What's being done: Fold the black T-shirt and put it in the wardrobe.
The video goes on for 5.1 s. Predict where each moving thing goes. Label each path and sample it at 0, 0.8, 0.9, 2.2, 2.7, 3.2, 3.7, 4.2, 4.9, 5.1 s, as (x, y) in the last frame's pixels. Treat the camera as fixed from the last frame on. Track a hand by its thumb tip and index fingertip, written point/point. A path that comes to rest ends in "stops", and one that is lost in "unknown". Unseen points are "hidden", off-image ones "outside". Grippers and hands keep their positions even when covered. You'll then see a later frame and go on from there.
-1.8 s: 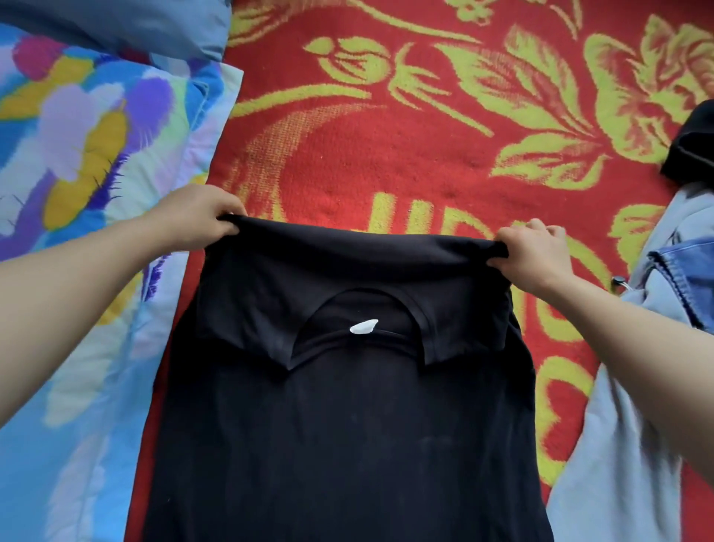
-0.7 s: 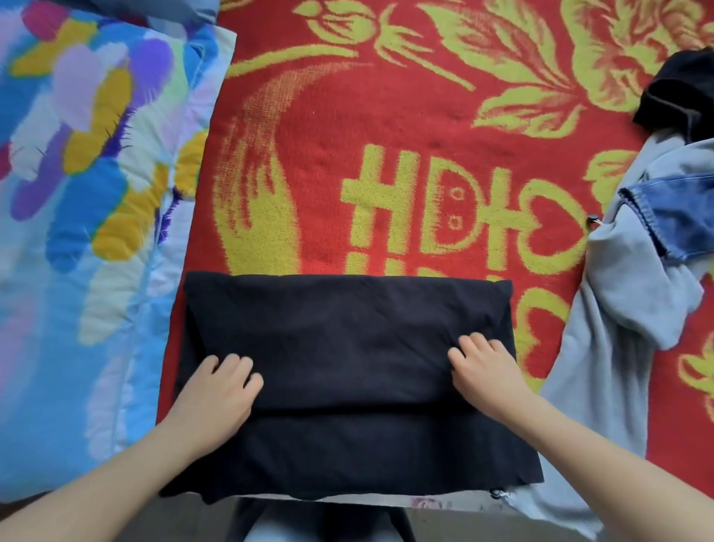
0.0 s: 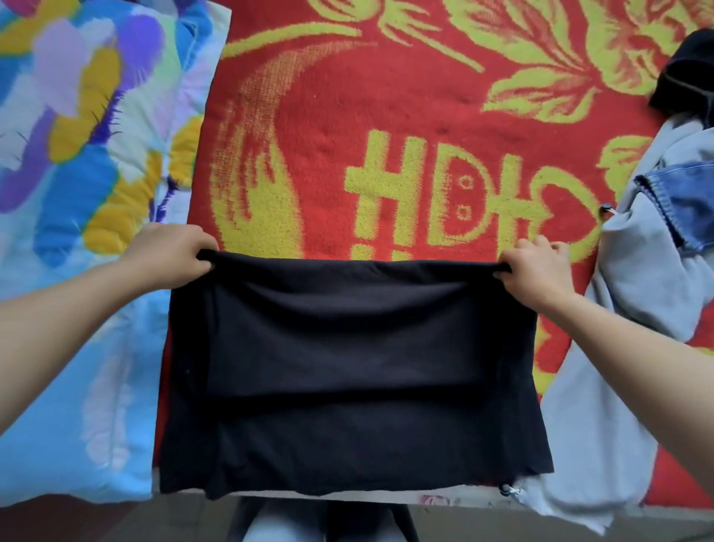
black T-shirt: (355, 369) (349, 355) (348, 354) (308, 350) (261, 350) (270, 359) (274, 342) (270, 337) (267, 329) (280, 331)
left hand: (208, 251)/(218, 250) (195, 453)/(206, 418) (259, 434)/(258, 390) (263, 339)/(277, 328) (224, 399)/(202, 364) (272, 330)/(258, 315) (233, 310)/(234, 266) (261, 371)/(246, 294) (248, 426)/(260, 358) (234, 374)/(262, 345)
right hand: (498, 267)/(506, 264) (516, 420)/(512, 421) (467, 407)/(465, 399) (374, 348)/(387, 315) (331, 431)/(315, 386) (325, 342)/(301, 299) (341, 309)/(336, 277) (321, 413)/(316, 354) (324, 355)/(306, 347) (343, 363)/(319, 354)

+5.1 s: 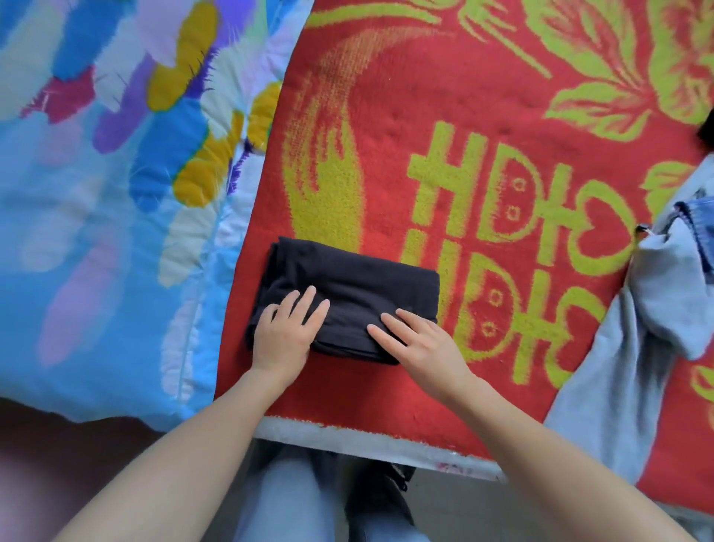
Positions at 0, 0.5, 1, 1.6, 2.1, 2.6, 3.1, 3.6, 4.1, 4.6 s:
black T-shirt: (348, 300) (345, 384) outside outside outside outside outside outside stops
left hand: (293, 333)/(319, 311) (291, 519)/(311, 443) outside outside outside outside outside outside outside unknown
right hand: (404, 336)/(377, 325) (461, 425)/(415, 419) outside outside outside outside outside outside outside unknown

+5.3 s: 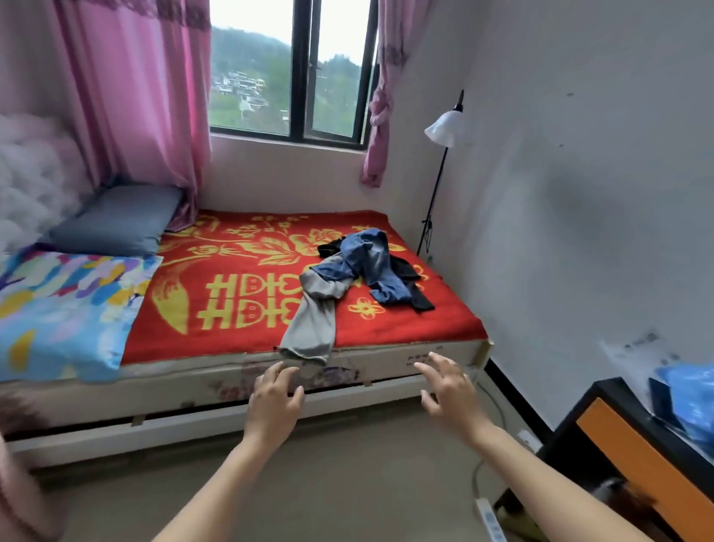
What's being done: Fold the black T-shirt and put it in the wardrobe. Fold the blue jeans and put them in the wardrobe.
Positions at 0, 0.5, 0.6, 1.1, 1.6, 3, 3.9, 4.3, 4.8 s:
blue jeans: (366, 260) (366, 260) (366, 260) (366, 260) (366, 260) (366, 260) (364, 252) (364, 243) (357, 252)
left hand: (298, 385)/(293, 365) (340, 330)/(338, 316) (334, 314)/(332, 302) (343, 306)/(342, 299) (381, 276)/(378, 271) (314, 259)/(309, 258) (304, 261)/(300, 265) (315, 256)/(313, 259) (327, 261)/(323, 266)
right hand: (419, 385)/(412, 355) (430, 349)/(427, 326) (422, 334)/(420, 313) (414, 317)/(415, 299) (450, 284)/(452, 271) (369, 256)/(370, 254) (364, 246)/(368, 247) (356, 246)/(356, 248) (368, 272)/(359, 276)

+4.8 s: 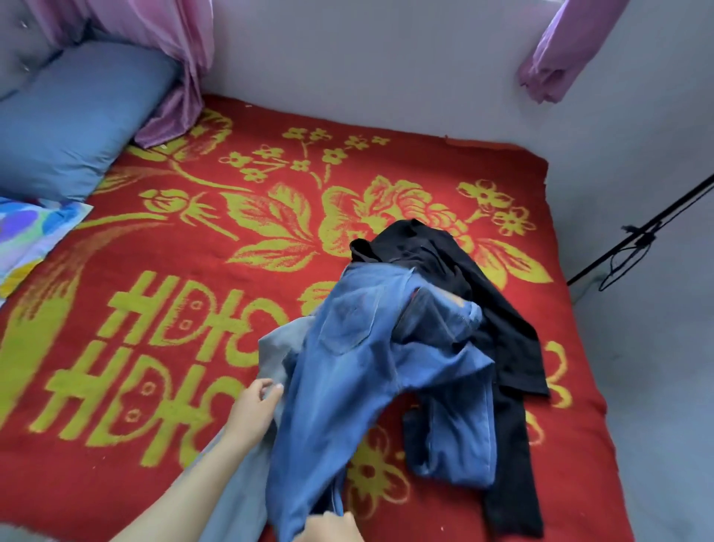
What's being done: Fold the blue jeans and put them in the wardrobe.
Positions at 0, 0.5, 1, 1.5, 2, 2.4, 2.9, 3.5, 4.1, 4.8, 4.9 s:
blue jeans: (374, 369) (349, 405) (358, 403) (359, 402) (365, 394) (348, 432) (298, 499) outside outside (118, 405) (139, 423)
left hand: (277, 384)/(272, 382) (250, 413)/(242, 406) (243, 403)/(237, 396) (255, 385)/(250, 380) (285, 376)/(263, 348) (269, 316)/(304, 345) outside/(126, 498) unknown
right hand: outside (404, 402)/(404, 393) (433, 370)/(438, 364) (436, 364)/(444, 367) (393, 340)/(395, 330) (303, 407)/(288, 373) (276, 473)/(275, 447) (7, 492)/(0, 387) outside (24, 310)/outside (112, 345)/(31, 298)

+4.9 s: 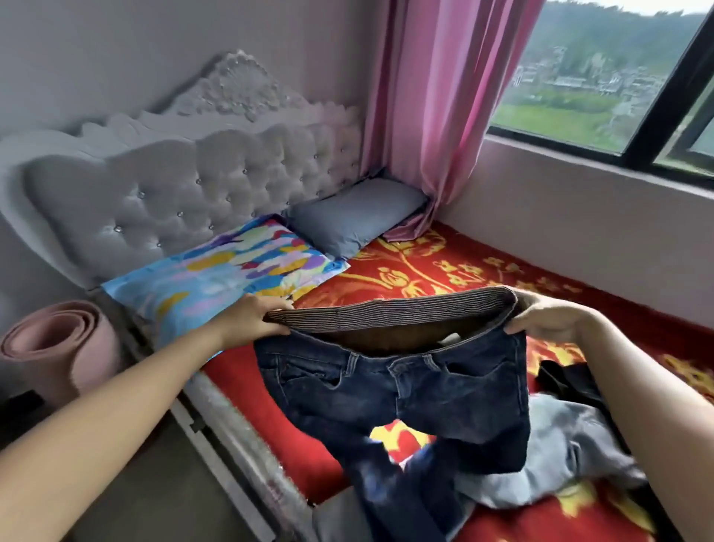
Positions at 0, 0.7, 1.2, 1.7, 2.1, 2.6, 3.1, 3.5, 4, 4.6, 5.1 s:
blue jeans: (402, 408) (325, 290) (260, 316) (260, 316) (258, 314) (278, 299) (277, 325) (303, 304) (305, 314) (269, 341) (272, 341)
left hand: (285, 331)/(294, 313) (207, 218)/(209, 207) (220, 297)/(209, 290) (271, 370)/(270, 357) (280, 372)/(282, 361) (299, 324)/(305, 329) (309, 336)/(307, 338) (320, 313)/(313, 321) (307, 321)/(307, 323) (270, 431)/(289, 412) (252, 394)/(265, 384)
right hand: (505, 338)/(474, 301) (321, 157)/(324, 152) (315, 294)/(330, 295) (340, 389)/(358, 391) (351, 362)/(365, 359) (404, 361)/(390, 353) (390, 390)/(409, 404) (438, 368)/(437, 362) (442, 376)/(458, 372) (354, 453)/(375, 453) (387, 452)/(385, 446)

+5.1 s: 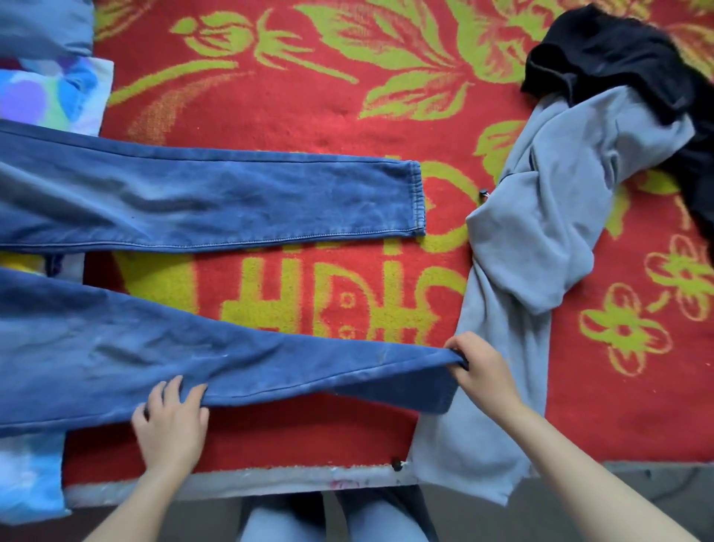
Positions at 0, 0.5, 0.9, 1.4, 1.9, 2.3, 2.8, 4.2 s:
blue jeans: (134, 335) (132, 337) (126, 335) (137, 337) (131, 325) (160, 328) (145, 332) (18, 284)
left hand: (199, 438)/(201, 405) (227, 437)/(216, 381) (242, 464)/(258, 405) (271, 413)/(274, 379) (266, 412)/(276, 369) (220, 450)/(223, 428) (252, 430)/(253, 401) outside
right hand: (456, 358)/(447, 352) (471, 422)/(463, 394) (424, 347)/(445, 339) (452, 336)/(462, 329) (471, 304)/(472, 321) (450, 367)/(460, 342) (435, 389)/(440, 337) (350, 346)/(348, 337)

